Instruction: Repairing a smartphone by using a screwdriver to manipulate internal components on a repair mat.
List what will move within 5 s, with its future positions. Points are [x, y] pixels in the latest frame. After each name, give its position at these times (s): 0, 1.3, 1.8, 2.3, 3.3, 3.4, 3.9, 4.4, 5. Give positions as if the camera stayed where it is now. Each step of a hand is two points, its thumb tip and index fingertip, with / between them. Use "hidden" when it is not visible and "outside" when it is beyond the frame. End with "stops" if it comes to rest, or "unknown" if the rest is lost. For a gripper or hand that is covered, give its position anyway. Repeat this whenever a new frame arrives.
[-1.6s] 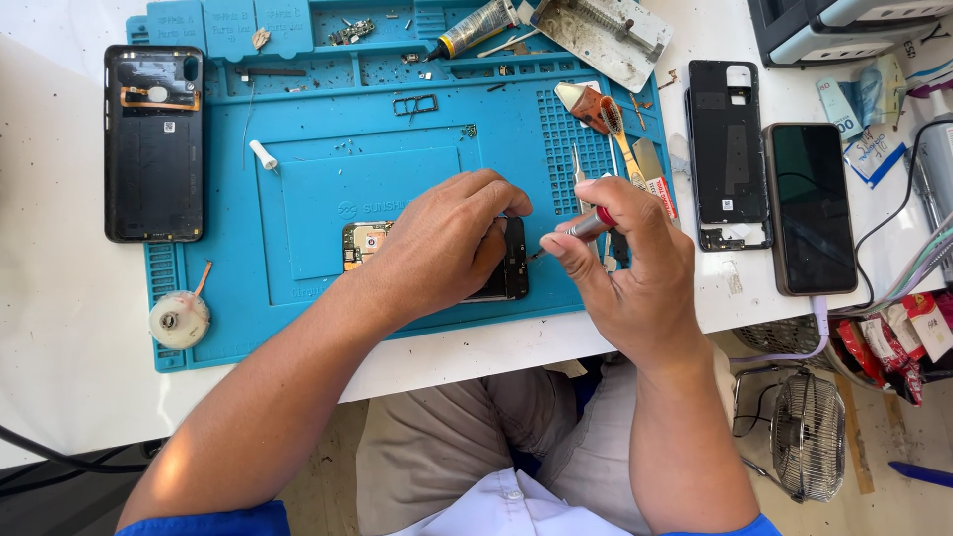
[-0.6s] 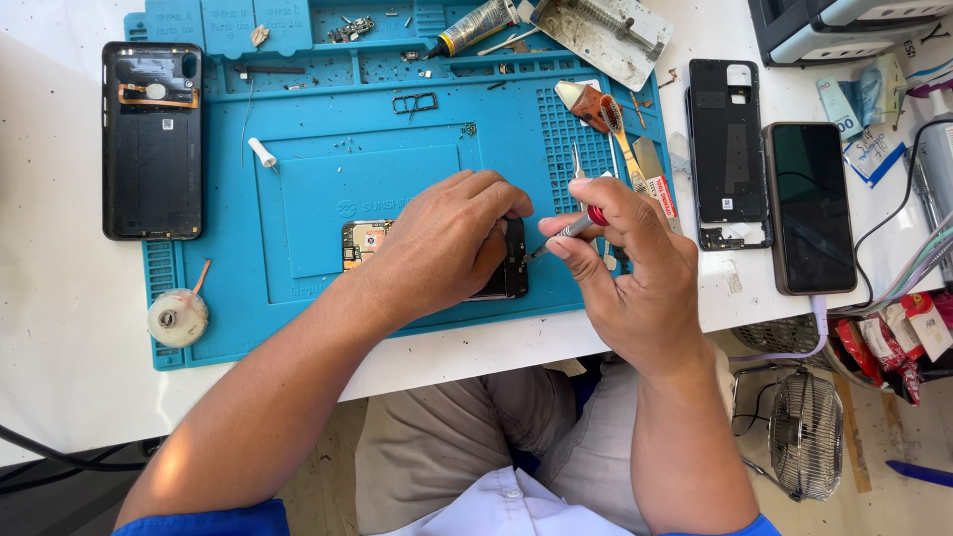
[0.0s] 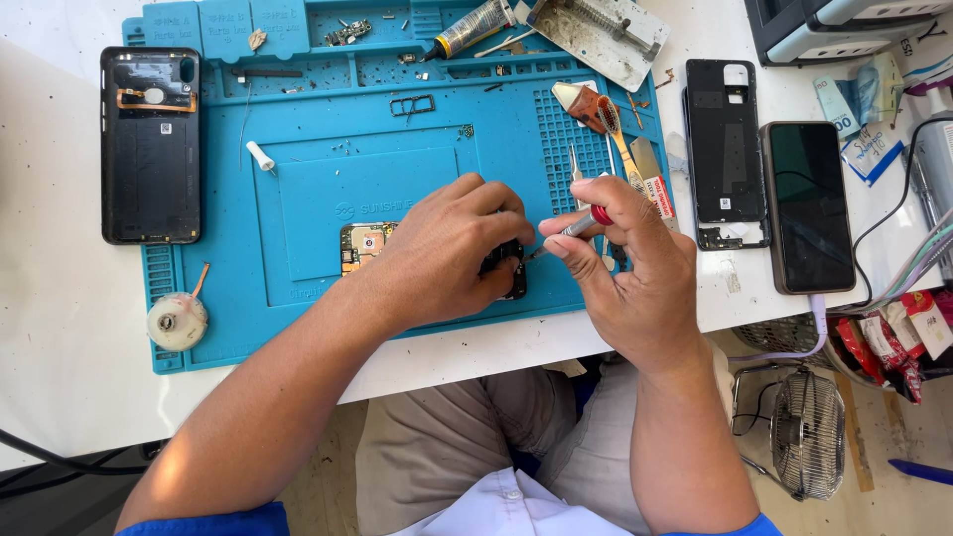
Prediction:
silver screwdriver with red cap: [569, 232] [632, 205] [625, 203] [629, 204] [574, 238] [568, 243] [553, 258] [555, 256] [565, 238]
left hand: [501, 266]/[524, 245] [522, 224]/[525, 236] [523, 227]/[525, 240] [526, 218]/[535, 214] [505, 193]/[518, 172] [506, 196]/[519, 172] [508, 203]/[520, 176] [508, 213]/[517, 187] [501, 220]/[518, 203]
right hand: [552, 239]/[577, 193] [630, 206]/[697, 154] [621, 206]/[687, 152] [619, 210]/[703, 156] [563, 248]/[598, 191] [555, 254]/[584, 192] [539, 266]/[559, 208] [543, 264]/[561, 207] [547, 238]/[586, 167]

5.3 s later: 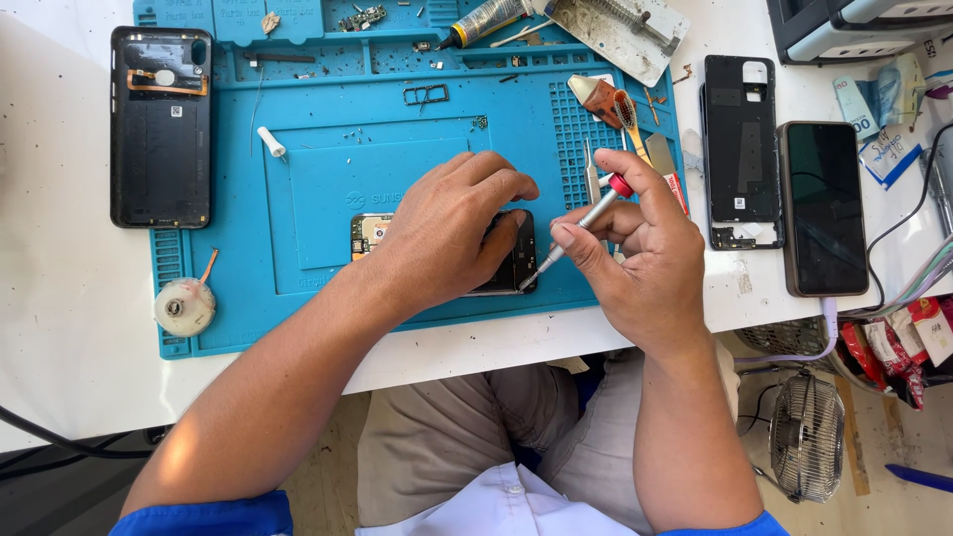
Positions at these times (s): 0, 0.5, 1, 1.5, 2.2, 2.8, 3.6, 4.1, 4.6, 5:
silver screwdriver with red cap: [578, 232] [576, 234] [555, 266] [547, 271] [562, 259] [543, 266] [562, 258] [564, 255] [635, 205] [632, 202]
left hand: [513, 214]/[530, 195] [515, 213]/[532, 194] [513, 212]/[530, 196] [513, 210]/[531, 201] [501, 205]/[530, 198] [506, 204]/[529, 202] [504, 207]/[531, 201] [512, 219]/[534, 206] [550, 263]/[543, 240] [542, 247]/[541, 239]
right hand: [559, 230]/[598, 159] [559, 235]/[597, 166] [536, 289]/[559, 226] [546, 285]/[541, 236] [538, 282]/[565, 217] [533, 282]/[533, 230] [558, 270]/[559, 210] [544, 274]/[571, 203] [612, 200]/[693, 141] [606, 199]/[690, 141]

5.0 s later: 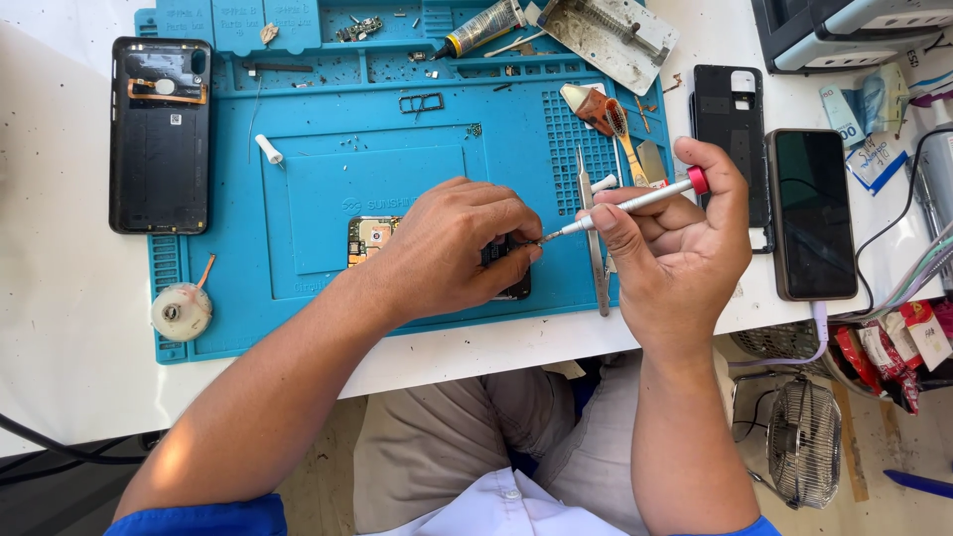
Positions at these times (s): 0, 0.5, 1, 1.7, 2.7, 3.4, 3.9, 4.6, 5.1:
silver screwdriver with red cap: [622, 208] [617, 211] [643, 206] [629, 211] [565, 202] [561, 191] [571, 198] [562, 203] [564, 203]
left hand: [535, 252]/[534, 245] [519, 242]/[524, 250] [526, 236]/[535, 235] [518, 227]/[528, 228] [479, 211]/[521, 191] [481, 212]/[522, 188] [482, 215]/[524, 188] stops
right hand: [597, 206]/[677, 149] [599, 209]/[673, 155] [626, 201]/[711, 158] [608, 215]/[688, 169] [557, 212]/[596, 156] [546, 196]/[579, 147] [551, 203]/[591, 158] [554, 209]/[575, 157] [553, 209]/[585, 155]

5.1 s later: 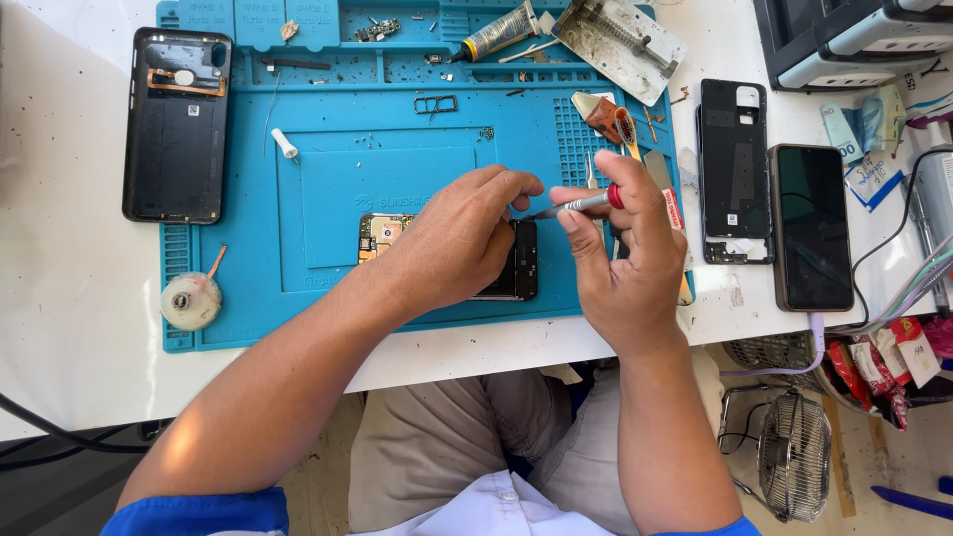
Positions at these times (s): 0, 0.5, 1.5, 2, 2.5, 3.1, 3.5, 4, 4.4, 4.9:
silver screwdriver with red cap: [578, 205] [576, 211] [592, 199] [613, 161] [626, 142] [615, 150] [633, 152] [579, 158] [415, 173] [383, 172]
opened smartphone with exposed battery: [448, 258] [448, 258] [448, 258] [448, 258] [456, 257] [473, 258] stops
left hand: [496, 220]/[538, 195] [500, 219]/[540, 193] [464, 166]/[500, 148] [528, 267]/[529, 216] [514, 307]/[507, 226] [548, 278]/[532, 217] [515, 196]/[508, 200] [372, 56]/[379, 71] [325, 64]/[333, 70] [330, 66]/[338, 63]
right hand: [566, 211]/[600, 160] [557, 216]/[593, 175] [575, 202]/[627, 156] [631, 188]/[645, 181] [644, 191]/[644, 156] [633, 187]/[634, 163] [649, 187]/[658, 165] [613, 206]/[597, 164] [442, 231]/[417, 181] [413, 233]/[384, 183]

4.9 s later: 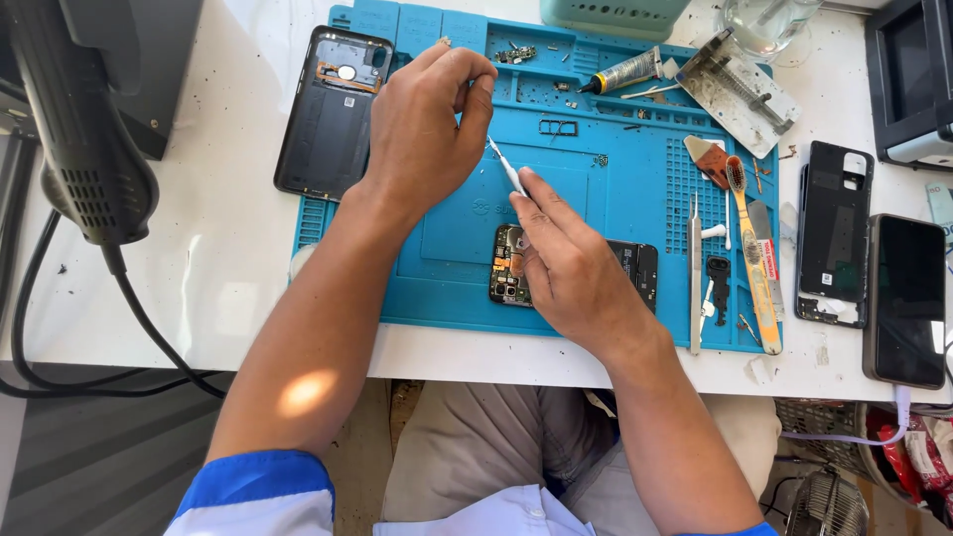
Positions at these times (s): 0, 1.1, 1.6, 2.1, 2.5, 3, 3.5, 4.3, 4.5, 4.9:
silver screwdriver with red cap: [515, 180] [893, 221] [904, 244] [919, 252] [920, 258] [919, 245] [890, 235] [890, 237] [883, 237] [867, 230]
small black plastic cover piece: [718, 289] [718, 289] [718, 289] [718, 289] [715, 298] [712, 251] [509, 241] [499, 256] stops
left hand: [490, 80]/[495, 78] [575, 175]/[581, 169] [697, 367]/[695, 321] [720, 292]/[708, 272] [707, 279]/[711, 250] [702, 244]/[721, 228] [499, 255]/[488, 264] [501, 261]/[495, 268] [500, 263]/[492, 269] [501, 268]/[494, 276]
right hand: [531, 240]/[513, 190] [913, 255]/[938, 250] [929, 268]/outside [944, 280]/outside outside [948, 276]/outside [918, 270]/[942, 273] [918, 275]/[939, 273] [912, 274]/[934, 274] [894, 268]/[917, 266]

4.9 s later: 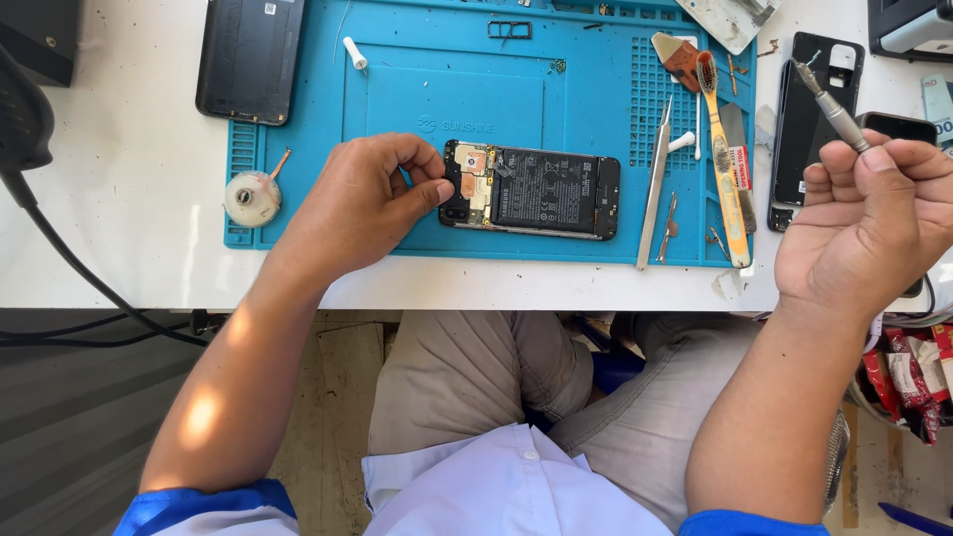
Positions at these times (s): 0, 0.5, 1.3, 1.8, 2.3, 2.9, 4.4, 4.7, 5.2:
silver screwdriver with red cap: [841, 121] [834, 122] [836, 124] [828, 123] [842, 123] [874, 120] [837, 114] [826, 113] [822, 114]
small metal bracket plate: [669, 226] [669, 226] [669, 226] [669, 226] [669, 226] hidden [485, 185] stops
left hand: [448, 186]/[441, 195] [449, 195]/[437, 185] [463, 187]/[449, 152] [467, 188]/[455, 152] [468, 180]/[450, 155] [666, 274]/[661, 210] [483, 232]/[494, 143] [484, 230]/[488, 143] [448, 180]/[500, 121]
right hand: [867, 161]/[892, 156] [859, 158]/[884, 153] [861, 156]/[885, 153] [856, 155]/[878, 152] [868, 157]/[896, 158] [899, 164]/[925, 161] [865, 155]/[889, 153] [853, 150]/[880, 147] [851, 149]/[875, 148]

